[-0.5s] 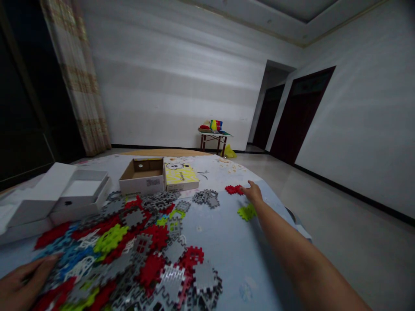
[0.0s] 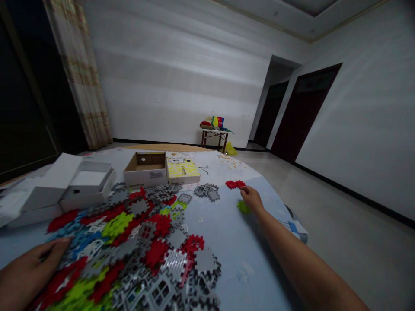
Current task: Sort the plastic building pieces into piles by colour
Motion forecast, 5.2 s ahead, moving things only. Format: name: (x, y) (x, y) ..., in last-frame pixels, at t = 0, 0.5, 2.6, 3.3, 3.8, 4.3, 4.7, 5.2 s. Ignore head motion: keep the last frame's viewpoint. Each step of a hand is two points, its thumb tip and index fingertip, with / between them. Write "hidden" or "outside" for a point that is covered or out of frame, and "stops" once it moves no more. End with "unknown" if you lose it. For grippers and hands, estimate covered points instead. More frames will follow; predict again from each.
red lattice piece: (194, 244) (191, 244) (237, 184) stops
grey toothed piece: (176, 215) (176, 215) (176, 215) (179, 215) (199, 220) (210, 190) hidden hidden
grey window piece: (185, 199) (185, 199) (185, 199) (185, 199) (185, 199) (185, 199) (185, 200) (191, 192)
right hand: (241, 192)/(239, 190) (195, 239)/(192, 231) (219, 200)/(218, 194) (183, 220)/(180, 205) (207, 215)/(202, 211) (214, 191)/(211, 183) (194, 205)/(189, 200) (196, 198)/(192, 197)

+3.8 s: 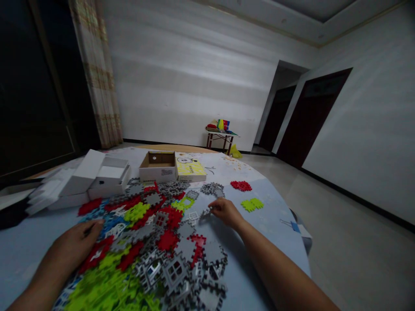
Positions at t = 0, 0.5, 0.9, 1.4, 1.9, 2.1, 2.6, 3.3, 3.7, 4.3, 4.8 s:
grey toothed piece: (206, 213) (216, 188) hidden hidden hidden hidden hidden hidden hidden hidden hidden
grey window piece: (193, 194) (193, 194) (193, 195) (198, 188) (212, 187) (212, 187) hidden hidden hidden hidden hidden
lime green frame piece: (186, 203) (186, 203) (186, 203) (186, 203) (186, 203) (186, 203) (186, 203) (189, 199) (193, 199) (205, 202) (240, 193)
left hand: (103, 221)/(102, 224) (103, 221)/(102, 224) (103, 222)/(102, 225) (103, 221)/(103, 224) (103, 221)/(102, 224) (104, 222)/(102, 224) (177, 203)/(174, 199) (190, 205)/(187, 198) (195, 200)/(191, 201) (203, 203)/(206, 198) (243, 197)/(245, 193)
right hand: (214, 209)/(209, 206) (220, 188)/(217, 181) (201, 200)/(197, 195) (203, 194)/(200, 193) (224, 193)/(223, 192) (226, 209)/(223, 208) (221, 222)/(215, 222) (221, 220)/(215, 220) stops

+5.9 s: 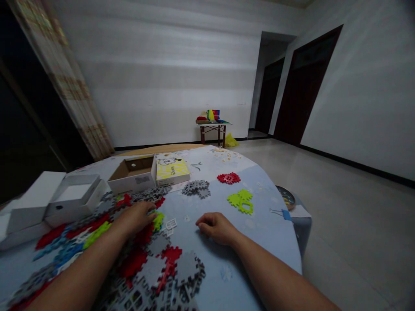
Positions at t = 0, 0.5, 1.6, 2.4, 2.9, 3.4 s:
lime green frame piece: (246, 207) (246, 207) (245, 210) (245, 192) (240, 198) (240, 198)
lime green solid piece: (158, 220) (159, 214) (168, 238) (165, 241) (170, 231) (185, 227)
left hand: (157, 214)/(157, 211) (165, 212)/(161, 201) (169, 248)/(169, 226) (166, 250)/(163, 228) (169, 244)/(165, 219) (174, 249)/(167, 217)
right hand: (201, 227)/(196, 227) (202, 226)/(197, 226) (251, 202)/(246, 202) (245, 195)/(248, 186) (189, 240)/(186, 211) (187, 248)/(185, 219)

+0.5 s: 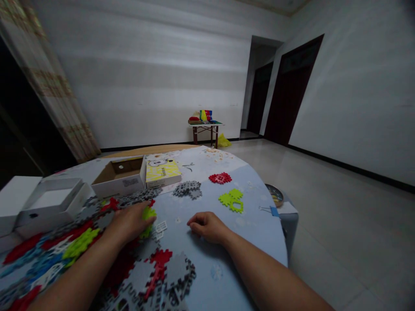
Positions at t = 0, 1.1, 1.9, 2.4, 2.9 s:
lime green frame piece: (237, 206) (235, 209) (236, 191) (230, 198) (230, 198)
lime green solid piece: (148, 218) (158, 242) (154, 245) (159, 235) (175, 229)
left hand: (154, 216)/(151, 204) (158, 252)/(159, 229) (155, 254)/(152, 232) (158, 248)/(154, 222) (163, 253)/(156, 220)
right hand: (193, 228)/(188, 227) (241, 201)/(237, 201) (236, 195)/(239, 186) (179, 242)/(176, 213) (177, 251)/(175, 221)

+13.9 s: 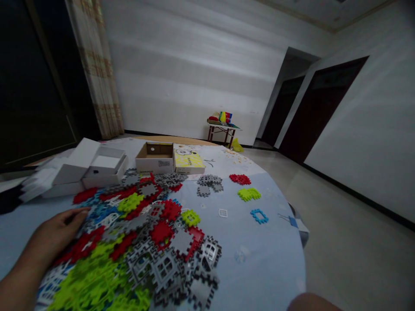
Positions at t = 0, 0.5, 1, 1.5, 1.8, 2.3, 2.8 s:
grey solid piece: (182, 241) (182, 241) (182, 241) (183, 240) (184, 240) (187, 224) (188, 222)

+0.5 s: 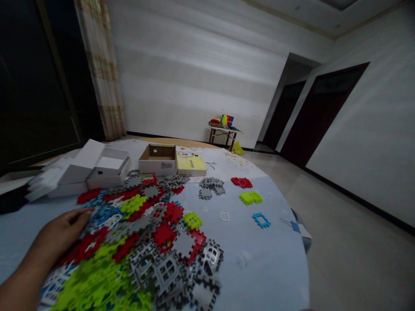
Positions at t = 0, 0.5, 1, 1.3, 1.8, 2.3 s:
grey solid piece: (184, 244) (184, 244) (184, 243) (186, 243) (189, 226) (190, 225)

